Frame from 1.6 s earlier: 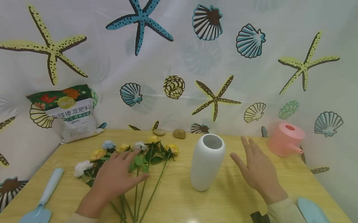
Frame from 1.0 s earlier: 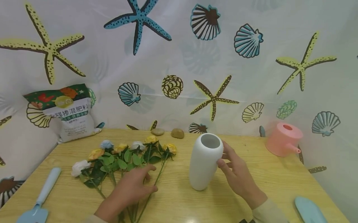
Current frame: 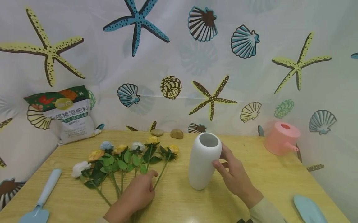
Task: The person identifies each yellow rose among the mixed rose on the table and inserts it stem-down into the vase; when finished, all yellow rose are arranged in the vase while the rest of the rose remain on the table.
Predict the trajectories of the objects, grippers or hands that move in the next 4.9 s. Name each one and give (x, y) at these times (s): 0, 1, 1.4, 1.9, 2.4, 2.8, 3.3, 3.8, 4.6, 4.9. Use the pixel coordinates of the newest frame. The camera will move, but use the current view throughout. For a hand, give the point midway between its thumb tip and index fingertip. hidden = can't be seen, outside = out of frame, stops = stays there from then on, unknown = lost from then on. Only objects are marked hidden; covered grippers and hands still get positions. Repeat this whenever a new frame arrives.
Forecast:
yellow rose: (167, 162) (143, 137) (128, 126) (138, 105) (155, 102) (160, 102) (167, 102) (187, 107) (204, 125) (205, 131)
left hand: (153, 179) (151, 145) (143, 130) (160, 116) (175, 120) (176, 118) (176, 115) (190, 123) (191, 124) (193, 126)

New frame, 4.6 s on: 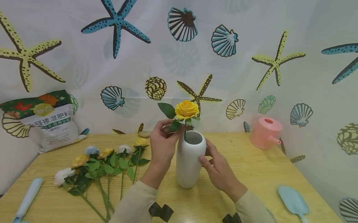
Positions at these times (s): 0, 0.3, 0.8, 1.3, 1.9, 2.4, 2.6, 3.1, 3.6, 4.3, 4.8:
yellow rose: (186, 124) (187, 130) (198, 130) stops
yellow rose: (139, 155) (139, 155) (139, 155) (139, 155) (139, 155) (136, 157) (135, 156) (137, 146) (135, 134) (131, 105) (131, 91)
left hand: (175, 124) (177, 126) (171, 131) (136, 148) (131, 165) (132, 171) (132, 170) (135, 158) (139, 145) (145, 122) (149, 109)

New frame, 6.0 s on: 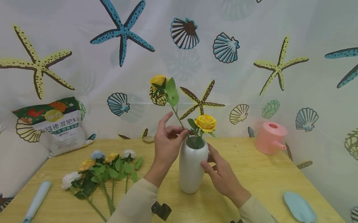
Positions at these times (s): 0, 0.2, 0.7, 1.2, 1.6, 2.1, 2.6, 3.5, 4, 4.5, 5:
yellow rose: (171, 104) (172, 104) (174, 105) (174, 106) (179, 112) (184, 120) (187, 128) stops
left hand: (176, 120) (175, 119) (178, 120) (176, 119) (180, 122) (183, 126) (185, 132) (152, 136) (125, 146) (115, 165) (116, 173)

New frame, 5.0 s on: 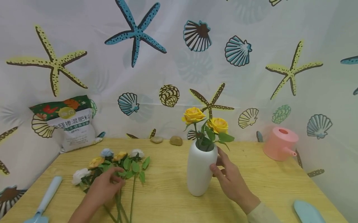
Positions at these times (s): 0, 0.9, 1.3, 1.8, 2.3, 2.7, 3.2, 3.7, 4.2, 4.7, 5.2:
yellow rose: (120, 165) (120, 168) (124, 163) (124, 163) (122, 162) (121, 160) (122, 154) (136, 138) (147, 113) (144, 96) (165, 110)
left hand: (125, 171) (125, 179) (121, 175) (119, 173) (121, 173) (121, 172) (122, 168) (139, 150) (156, 128) (157, 109) (174, 121)

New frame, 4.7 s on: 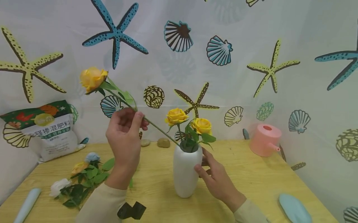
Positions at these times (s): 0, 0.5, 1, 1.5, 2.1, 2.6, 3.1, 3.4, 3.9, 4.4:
yellow rose: (121, 99) (146, 112) (157, 123) (168, 129) (179, 137) stops
left hand: (138, 111) (157, 123) (167, 132) (174, 138) (173, 141) (169, 142) (126, 155) (102, 164) (98, 176) (98, 182)

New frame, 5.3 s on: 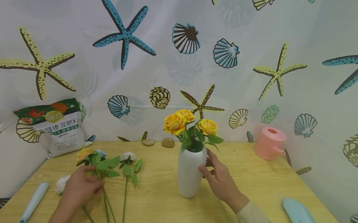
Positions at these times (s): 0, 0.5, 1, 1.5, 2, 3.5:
yellow rose: (96, 168) (116, 144) (137, 116) (129, 102) (151, 108) (201, 148)
left hand: (101, 169) (114, 154) (140, 136) (149, 121) (165, 124) (190, 149)

